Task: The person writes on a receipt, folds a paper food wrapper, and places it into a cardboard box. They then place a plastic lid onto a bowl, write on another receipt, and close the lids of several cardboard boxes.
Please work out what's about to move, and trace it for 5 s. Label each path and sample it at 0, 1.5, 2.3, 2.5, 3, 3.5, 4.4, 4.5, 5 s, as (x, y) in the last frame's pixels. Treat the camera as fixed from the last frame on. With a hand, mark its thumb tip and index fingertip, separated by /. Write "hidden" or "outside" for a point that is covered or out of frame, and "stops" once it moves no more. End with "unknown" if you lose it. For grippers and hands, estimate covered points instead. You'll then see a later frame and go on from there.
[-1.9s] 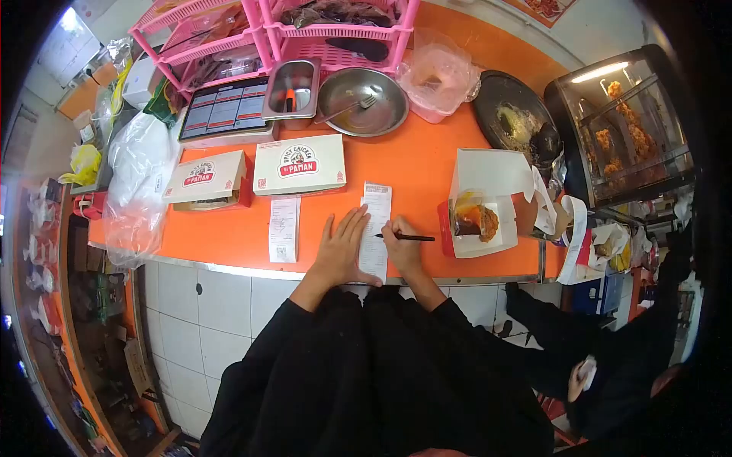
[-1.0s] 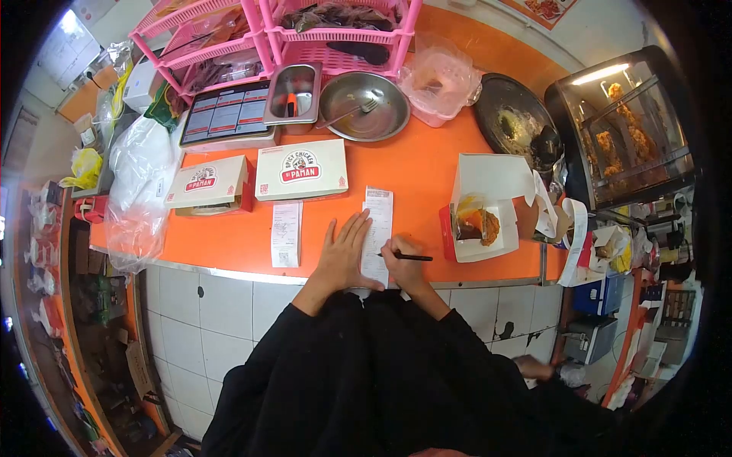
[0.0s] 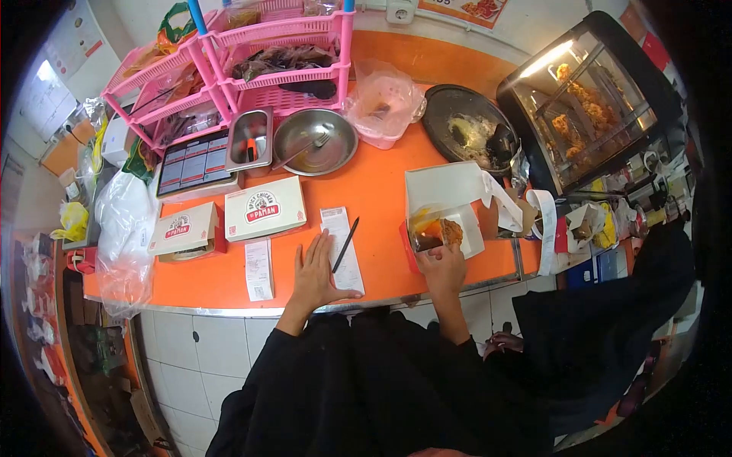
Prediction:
black pen: (345, 244) (345, 244) (345, 244) (345, 244) (345, 244) (360, 230) (340, 178) stops
long white receipt with QR code: (342, 251) (343, 256) (344, 250) (344, 248) (347, 249) (347, 218) (386, 244) (401, 248) (445, 248)
small dark sauce packet: (428, 240) (374, 185) (424, 228) stops
left hand: (359, 298)/(327, 238) (342, 242)/(326, 220) (343, 242)/(323, 227) (343, 242)/(323, 227) (343, 241)/(338, 223) (337, 207)/(317, 194) (337, 208)/(334, 187) (345, 217)/(348, 197) (427, 228)/(428, 226)
right hand: (424, 255)/(432, 256) (391, 163)/(392, 167) (337, 219)/(337, 210) (339, 214)/(340, 203) (341, 216)/(348, 201) (344, 244)/(352, 235) (421, 268)/(417, 260) (435, 268)/(430, 263) (521, 210)/(525, 192)

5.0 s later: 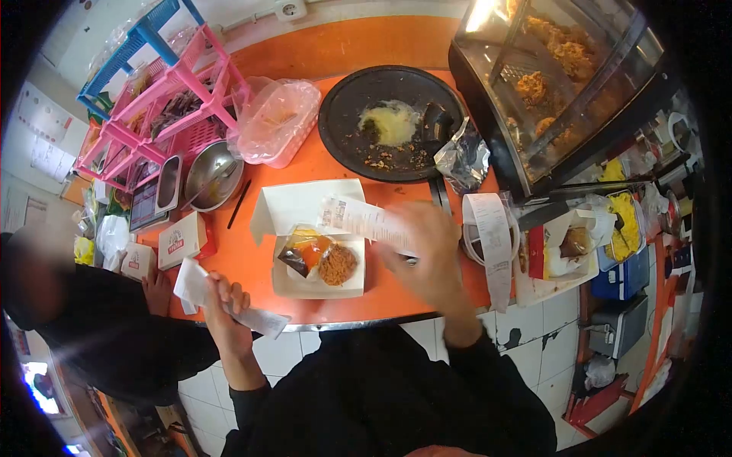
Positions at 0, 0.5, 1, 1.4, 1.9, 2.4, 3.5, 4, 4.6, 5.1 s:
long white receipt with QR code: (226, 303) (295, 276) (272, 318) (253, 318) (255, 278) (388, 150) (363, 273) (335, 271) (302, 271) (233, 321)
long white printed receipt: (366, 221) (383, 247) (348, 281) (324, 290) (329, 265) (416, 239) (451, 243) stops
left hand: (208, 282)/(219, 277) (365, 301)/(334, 260) (303, 314)/(294, 269) (275, 303)/(267, 271) (274, 253)/(254, 217) (399, 187)/(391, 149) (333, 231)/(341, 223) (314, 241)/(326, 227) (245, 228)/(267, 221) (213, 310)/(222, 296)
right hand: (376, 248)/(387, 218) (381, 234)/(390, 232) (307, 245)/(321, 237) (283, 245)/(297, 241) (326, 298)/(318, 240) (444, 306)/(457, 281) (411, 325)/(400, 302) (380, 311)/(370, 300) (368, 319)/(366, 313) (289, 343)/(291, 333)

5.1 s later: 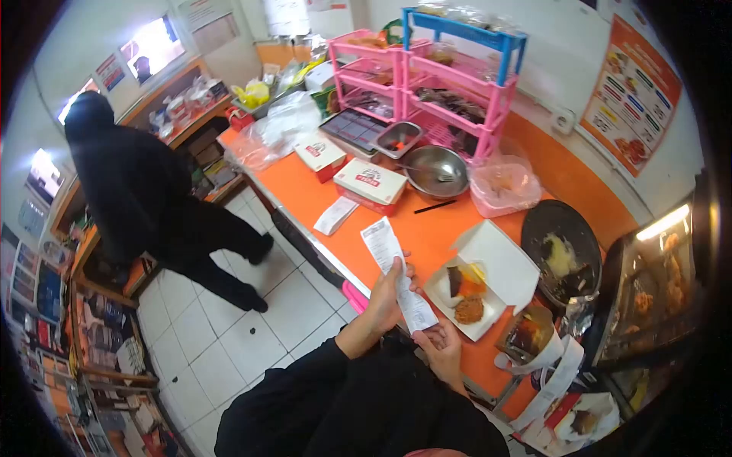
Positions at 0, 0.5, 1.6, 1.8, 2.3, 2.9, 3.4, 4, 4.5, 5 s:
long white receipt with QR code: (398, 278) (332, 216) (323, 224) (322, 223) (324, 219) (326, 217) (322, 218) (323, 212) (320, 212) (331, 170)
white and red Paman cardboard box: (369, 185) (369, 185) (388, 213) (393, 212) (393, 207) (362, 183) (357, 177) (358, 173) (352, 173) (363, 176)
left hand: (398, 257)/(409, 255) (340, 222)/(335, 209) (325, 228)/(330, 214) (325, 228)/(330, 214) (325, 228)/(333, 210) (324, 230)/(337, 207) (321, 231)/(329, 208) (320, 230)/(333, 205) (321, 228)/(329, 205) (330, 157)/(342, 165)
right hand: (421, 329)/(425, 325) (365, 259)/(381, 241) (376, 226)/(392, 211) (379, 226)/(397, 212) (381, 220)/(397, 209) (353, 197)/(367, 186) (349, 196)/(363, 181) (351, 189)/(368, 180) (348, 192)/(361, 181) (340, 202)/(343, 204)

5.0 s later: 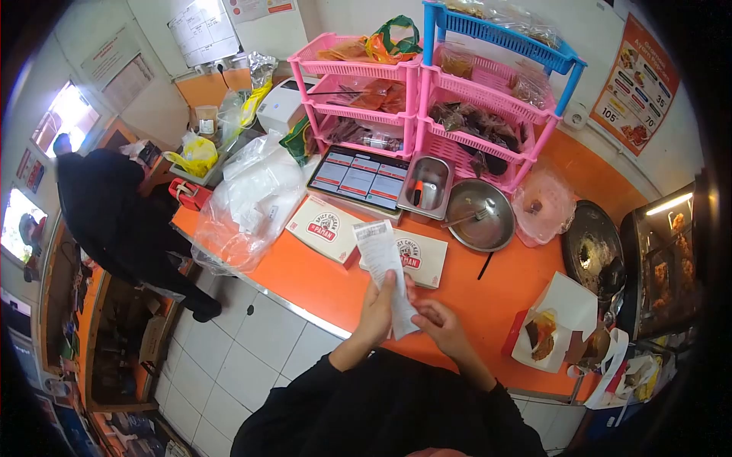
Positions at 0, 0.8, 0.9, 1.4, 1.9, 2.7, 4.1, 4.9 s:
long white receipt with QR code: (387, 278) (403, 307) (407, 310) (467, 311) (478, 322) (474, 336) stops
cardboard meal box with fried chicken: (549, 330) (549, 330) (549, 330) (549, 330) (529, 319) (491, 277) (499, 304) (493, 298)
left hand: (390, 270)/(407, 272) (370, 253)/(373, 236) (378, 257)/(378, 237) (471, 302)/(474, 306) (476, 317)/(475, 301) (464, 330)/(467, 325) (494, 297)/(477, 276) (479, 345)/(458, 297)
right hand: (416, 316)/(415, 312) (432, 344)/(438, 345) (434, 350)/(440, 350) (552, 351)/(564, 347) (555, 353)/(546, 353) (529, 306)/(519, 313) (539, 298)/(532, 285) (509, 328)/(514, 307)

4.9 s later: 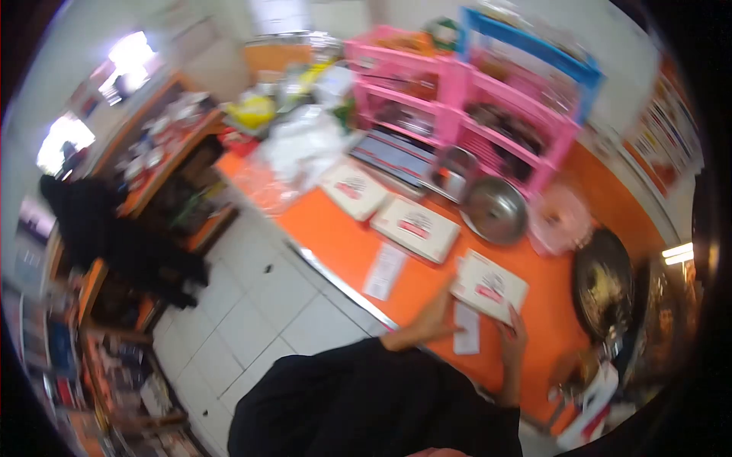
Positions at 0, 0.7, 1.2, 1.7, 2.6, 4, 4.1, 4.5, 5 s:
long white printed receipt: hidden hidden hidden hidden (595, 386) (553, 368) (555, 367) (522, 344) (481, 310)
cardboard meal box with fried chicken: (489, 288) (488, 278) (488, 277) (492, 272) stops
left hand: (466, 330)/(455, 276) (454, 352)/(477, 329) (447, 348)/(453, 342) (427, 357)/(448, 343) (541, 396)/(538, 394) (556, 355)/(558, 348) (556, 360)/(557, 354) (530, 320)/(528, 317) (483, 294)/(475, 284)
right hand: (499, 324)/(509, 305) (505, 312)/(513, 296) (503, 315)/(512, 298) (498, 308)/(510, 295) (609, 382)/(622, 364) (568, 367)/(572, 357) (569, 357)/(575, 341) (520, 379)/(515, 372) (524, 314)/(526, 303)

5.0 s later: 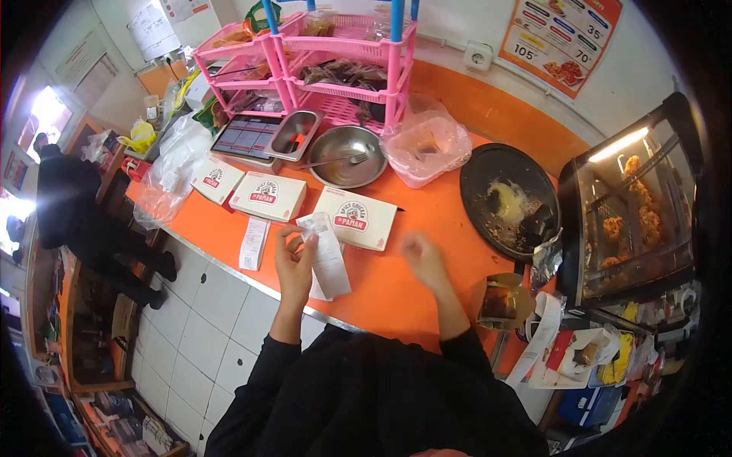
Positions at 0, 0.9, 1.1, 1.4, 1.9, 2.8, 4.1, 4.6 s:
black pen: (400, 209) (449, 323) (424, 329) (430, 328) (438, 279) (445, 294) (420, 269) (420, 269)
long white printed receipt: (326, 256) (421, 284) (420, 278) stops
brown paper food carton: (504, 302) (504, 302) (504, 302) (504, 302) (504, 302) (504, 302) (481, 309) (475, 310)
left hand: (314, 238)/(304, 231) (422, 280)/(428, 256) (420, 272)/(426, 250) (410, 304)/(417, 264) unknown
right hand: (401, 252)/(401, 240) (444, 306)/(449, 302) (417, 322)/(420, 317) (423, 317)/(425, 311) (418, 267)/(426, 277) (426, 283)/(434, 292) (506, 297)/(505, 294) (495, 324)/(490, 313)

